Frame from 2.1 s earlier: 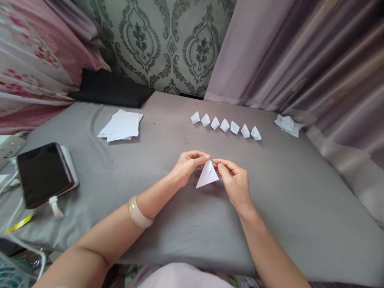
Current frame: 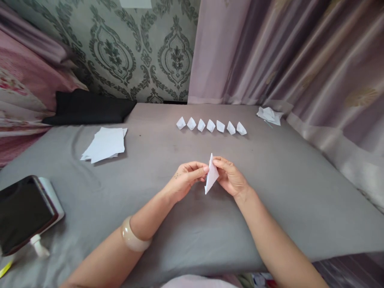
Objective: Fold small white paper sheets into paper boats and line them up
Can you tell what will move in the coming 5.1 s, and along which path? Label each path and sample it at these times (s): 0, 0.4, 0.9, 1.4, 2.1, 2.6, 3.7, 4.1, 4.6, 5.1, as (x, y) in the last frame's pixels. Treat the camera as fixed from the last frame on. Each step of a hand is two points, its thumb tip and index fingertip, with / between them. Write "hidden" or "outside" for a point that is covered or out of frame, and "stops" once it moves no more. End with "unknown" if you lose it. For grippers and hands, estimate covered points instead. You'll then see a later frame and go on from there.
white folded paper: (211, 174) (208, 171) (197, 165) (195, 165) (198, 175) (206, 178) (201, 175) (204, 170) stops
left hand: (208, 168)/(210, 172) (207, 170)/(208, 167) (192, 171)/(196, 165) (192, 169)/(196, 157) (199, 172)/(201, 157) (205, 176)/(208, 162) (202, 165)/(203, 171) (203, 168)/(202, 171) (202, 168)/(199, 170) (202, 168)/(197, 173)
right hand: (214, 161)/(212, 161) (212, 162)/(210, 163) (199, 173)/(204, 163) (205, 172)/(201, 171) (210, 164)/(204, 163) (211, 164)/(210, 169) (204, 169)/(203, 173) (206, 164)/(202, 170) (201, 172)/(199, 174) (200, 173)/(201, 173)

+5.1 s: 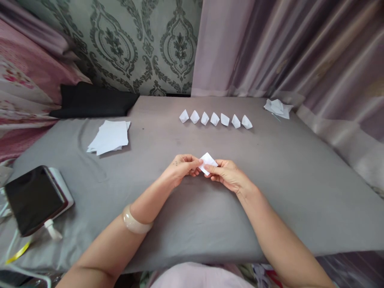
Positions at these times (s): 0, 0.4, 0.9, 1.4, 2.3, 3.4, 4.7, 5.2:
white folded paper: (208, 164) (207, 163) (202, 160) stops
left hand: (206, 161)/(200, 167) (204, 158)/(198, 167) (198, 156)/(195, 162) (197, 159)/(201, 159) (194, 163)/(199, 161) (192, 158)/(193, 162) (193, 159)/(202, 160) (194, 166)/(199, 161)
right hand: (203, 166)/(204, 167) (204, 166)/(204, 166) (207, 158)/(204, 161) (206, 161)/(200, 157) (208, 163)/(200, 160) (209, 160)/(205, 162) (212, 158)/(211, 159) (205, 164)/(197, 158)

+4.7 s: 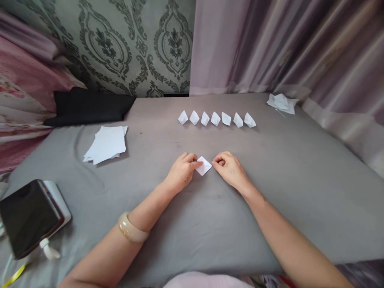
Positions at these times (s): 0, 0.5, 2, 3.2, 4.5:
white folded paper: (203, 166) (202, 166) (198, 167) (199, 158) (200, 162)
left hand: (194, 164)/(204, 165) (196, 171)/(201, 166) (187, 171)/(194, 168) (198, 161)/(198, 161) (195, 165)/(196, 165)
right hand: (214, 162)/(213, 163) (208, 169)/(199, 162) (201, 162)/(199, 165) (199, 164)/(199, 162) (209, 164)/(203, 165)

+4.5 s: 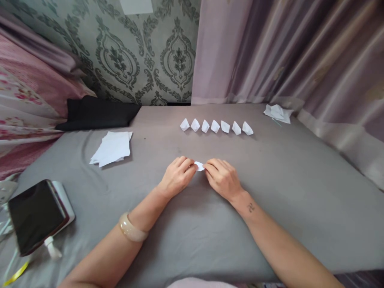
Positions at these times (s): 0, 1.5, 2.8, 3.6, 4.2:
left hand: (195, 169)/(196, 169) (191, 168)/(189, 172) (192, 170)/(203, 169) (195, 170)/(203, 170) (188, 163)/(191, 164)
right hand: (208, 168)/(203, 169) (204, 167)/(206, 171) (209, 169)/(205, 169) (209, 177)/(200, 170) (203, 177)/(195, 166)

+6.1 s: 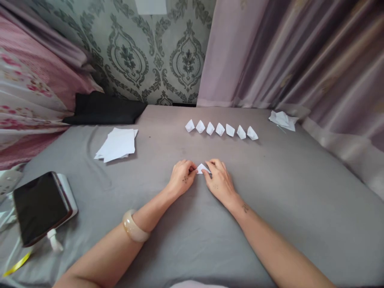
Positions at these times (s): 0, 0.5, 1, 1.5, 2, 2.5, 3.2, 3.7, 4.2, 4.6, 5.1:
white folded paper: (202, 169) (206, 170) (205, 170) (208, 170) (208, 168) (207, 164) (209, 173) (210, 180) (207, 171) (208, 168) (205, 171)
left hand: (196, 171)/(196, 171) (205, 172)/(205, 169) (203, 166)/(201, 167) (206, 168)/(204, 173) (207, 168)/(203, 173) (206, 167)/(204, 170) (206, 168)/(211, 170) (210, 180)/(208, 185) (207, 174)/(204, 173) (206, 171)/(202, 166) (204, 167)/(204, 168)
right hand: (205, 170)/(203, 164) (207, 171)/(205, 171) (214, 166)/(210, 166) (213, 168)/(208, 169) (211, 170)/(208, 170) (215, 170)/(207, 164) (214, 172)/(208, 173) (213, 178)/(211, 184) (211, 173)/(210, 174) (212, 170)/(215, 168) (208, 171)/(205, 169)

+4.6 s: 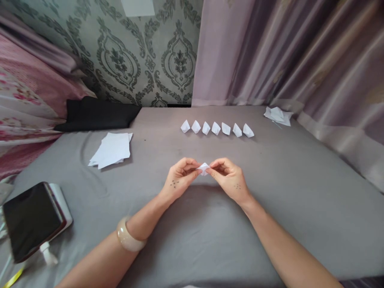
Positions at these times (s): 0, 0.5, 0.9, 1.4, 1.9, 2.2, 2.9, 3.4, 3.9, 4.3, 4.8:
white folded paper: (204, 169) (201, 172) (201, 174) (201, 174) (200, 173) (200, 175) (199, 166) (199, 163) stops
left hand: (202, 172)/(198, 166) (200, 168)/(201, 169) (201, 167)/(197, 172) (202, 166)/(198, 172) (202, 166)/(198, 169) (204, 169)/(200, 172) (201, 170)/(207, 166) (201, 163)/(202, 161) (201, 161)/(202, 160) (200, 163)/(203, 161) (199, 165)/(202, 164)
right hand: (208, 170)/(212, 168) (204, 171)/(202, 169) (198, 175)/(197, 181) (198, 177)/(196, 184) (201, 167)/(199, 179) (200, 169)/(203, 180) (202, 167)/(204, 170) (203, 161)/(200, 157) (204, 162)/(200, 161) stops

